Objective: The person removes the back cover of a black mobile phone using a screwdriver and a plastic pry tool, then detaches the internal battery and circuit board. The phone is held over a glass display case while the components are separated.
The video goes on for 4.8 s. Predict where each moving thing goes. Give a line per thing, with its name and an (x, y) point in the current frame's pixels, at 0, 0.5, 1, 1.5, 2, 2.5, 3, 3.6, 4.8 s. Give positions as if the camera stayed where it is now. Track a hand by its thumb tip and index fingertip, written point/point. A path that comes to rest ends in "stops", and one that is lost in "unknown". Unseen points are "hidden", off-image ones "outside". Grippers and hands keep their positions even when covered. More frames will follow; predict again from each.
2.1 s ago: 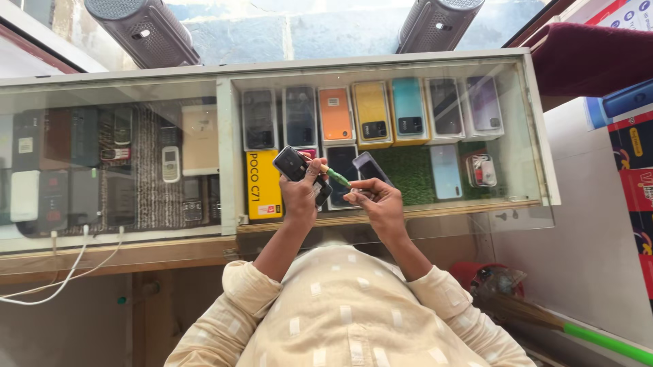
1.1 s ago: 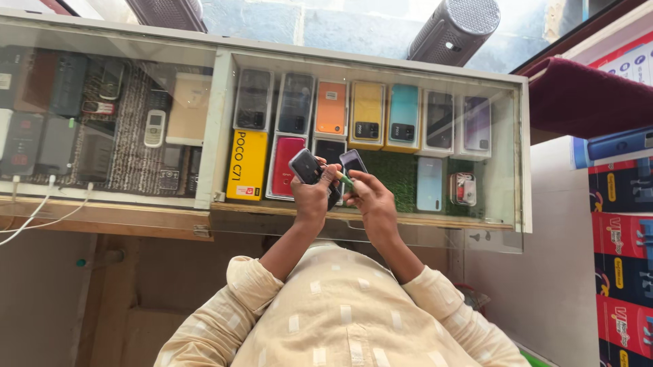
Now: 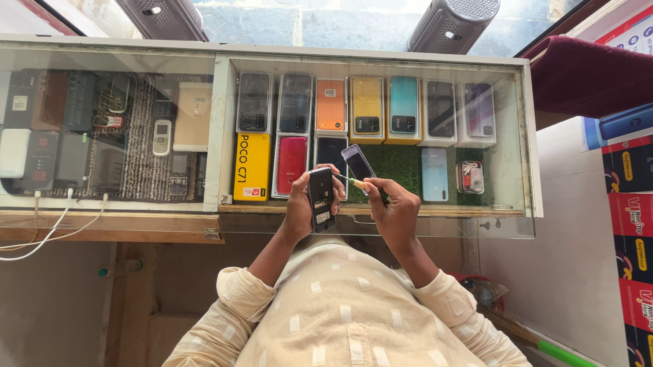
black mobile phone: (322, 200) (326, 200) (326, 193) (326, 190) (330, 191) (328, 190) (330, 189) (332, 189) (335, 188)
green-handled screwdriver: (363, 186) (364, 189) (361, 184) (365, 177) (368, 177) (368, 176) (365, 178) (367, 178) (392, 180)
left hand: (305, 171)/(335, 172) (321, 179)/(338, 181) (322, 171)/(338, 176) (323, 163)/(342, 170) (330, 163)/(346, 172) (327, 163)/(344, 172) (329, 165)/(344, 173) (332, 163)/(347, 173) (341, 157)/(355, 160)
right hand: (365, 184)/(366, 179) (359, 187)/(366, 186) (360, 184)/(361, 188) (366, 174)/(365, 171) (371, 175)/(370, 170) (370, 177)/(370, 168) (369, 177)/(366, 172) (373, 175)/(366, 176) (390, 180)/(392, 175)

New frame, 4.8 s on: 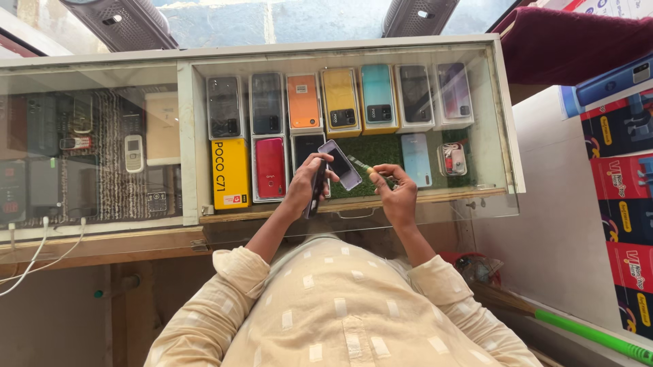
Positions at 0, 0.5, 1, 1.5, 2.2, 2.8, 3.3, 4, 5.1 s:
green-handled screwdriver: (373, 172) (347, 174) (349, 173) (348, 172) (347, 173) (346, 173) (343, 173) (344, 173) (380, 180)
left hand: (319, 153)/(334, 155) (312, 160)/(331, 166) (316, 161)/(331, 168) (314, 160)/(330, 167) (314, 162)/(328, 172) (312, 162)/(327, 171) (310, 162)/(326, 169) (311, 162)/(327, 170) (319, 145)/(340, 159)
right hand: (371, 172)/(373, 167) (346, 175)/(348, 169) (347, 172)/(352, 169) (346, 171)/(349, 165) (343, 173)/(351, 170) (346, 169)/(349, 159) (345, 167)/(345, 163) (346, 168)/(345, 166) (377, 179)/(384, 176)

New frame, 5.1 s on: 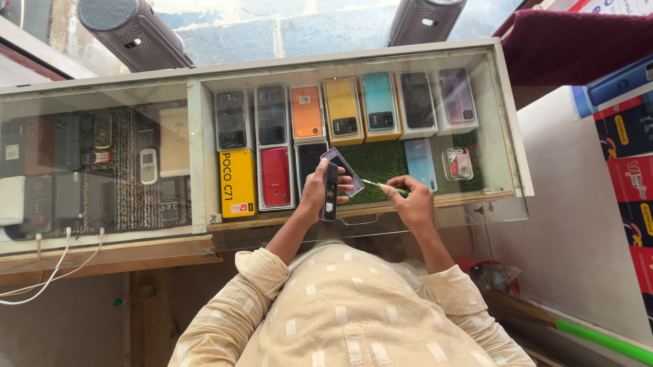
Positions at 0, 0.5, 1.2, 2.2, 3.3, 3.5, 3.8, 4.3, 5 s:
black mobile phone: (331, 191) (309, 182) (310, 180) (312, 180) (315, 176) (316, 176) (317, 176) (317, 178) (329, 180)
green-handled screwdriver: (386, 188) (350, 193) (349, 188) (347, 184) (350, 184) (350, 185) (353, 182) (352, 184) (383, 180)
left hand: (323, 155)/(345, 168) (287, 156)/(324, 161) (291, 157)/(322, 167) (304, 162)/(325, 172) (307, 156)/(328, 166) (308, 155)/(329, 166) (308, 156)/(329, 167) (309, 157)/(330, 168) (317, 152)/(345, 167)
right hand: (383, 187)/(390, 184) (347, 193)/(352, 189) (344, 188)/(348, 184) (344, 182)/(344, 173) (351, 180)/(349, 180) (349, 181)/(349, 180) (350, 183)/(351, 178) (351, 186)/(352, 180) (381, 180)/(385, 175)

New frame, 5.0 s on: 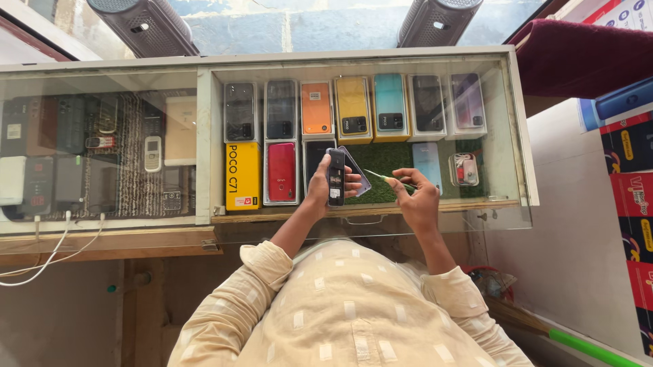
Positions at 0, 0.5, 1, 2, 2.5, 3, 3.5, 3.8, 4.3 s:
green-handled screwdriver: (391, 180) (350, 188) (348, 184) (354, 187) (354, 186) (357, 185) (360, 185) (359, 185) (379, 191)
right hand: (388, 180)/(392, 176) (347, 188)/(350, 183) (341, 188)/(352, 183) (354, 183)/(354, 169) (355, 181)/(353, 171) (356, 183)/(356, 180) (359, 181)/(358, 179) (358, 186)/(358, 183) (375, 188)/(379, 185)

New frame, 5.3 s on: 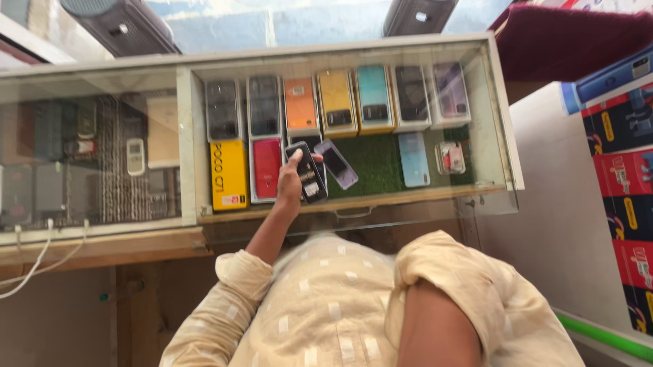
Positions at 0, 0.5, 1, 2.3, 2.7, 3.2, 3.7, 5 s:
black mobile phone: (307, 172) (309, 173) (323, 156) (304, 181) (302, 183) (314, 189) stops
green-handled screwdriver: hidden hidden (378, 161) (339, 161) (335, 164) (344, 175) (347, 182) (349, 182)
left hand: (298, 149)/(320, 157) (301, 149)/(322, 157) (311, 160)/(312, 149) (281, 153)/(311, 153) (291, 154)/(312, 159) (307, 164)/(323, 175) (312, 170)/(327, 182) (313, 168)/(328, 179)

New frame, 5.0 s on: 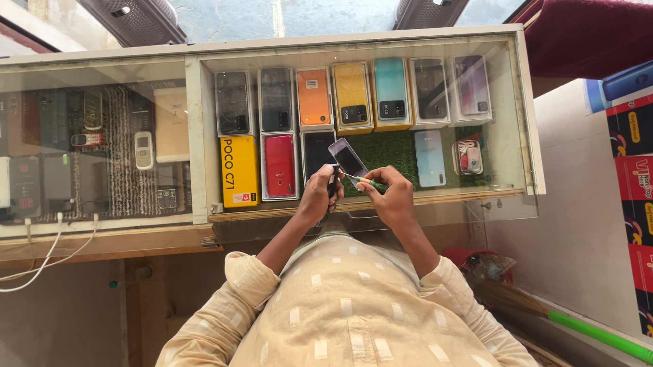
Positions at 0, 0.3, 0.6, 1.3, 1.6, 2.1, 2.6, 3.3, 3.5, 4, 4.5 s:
left hand: (328, 165)/(342, 177) (333, 163)/(346, 175) (333, 164)/(347, 177) (338, 168)/(354, 177) (334, 167)/(350, 178) (327, 161)/(343, 172) (325, 163)/(343, 173) (316, 161)/(341, 175) (314, 161)/(341, 170) (336, 183)/(338, 163) (336, 176)/(344, 172)
right hand: (361, 183)/(367, 180) (367, 176)/(371, 178) (369, 176)/(369, 178) (373, 174)/(377, 177) (369, 177)/(375, 180) (363, 171)/(366, 169) (360, 179)/(368, 170) (358, 176)/(367, 169) (355, 174)/(363, 166) (351, 175)/(358, 172) (357, 172)/(361, 159)

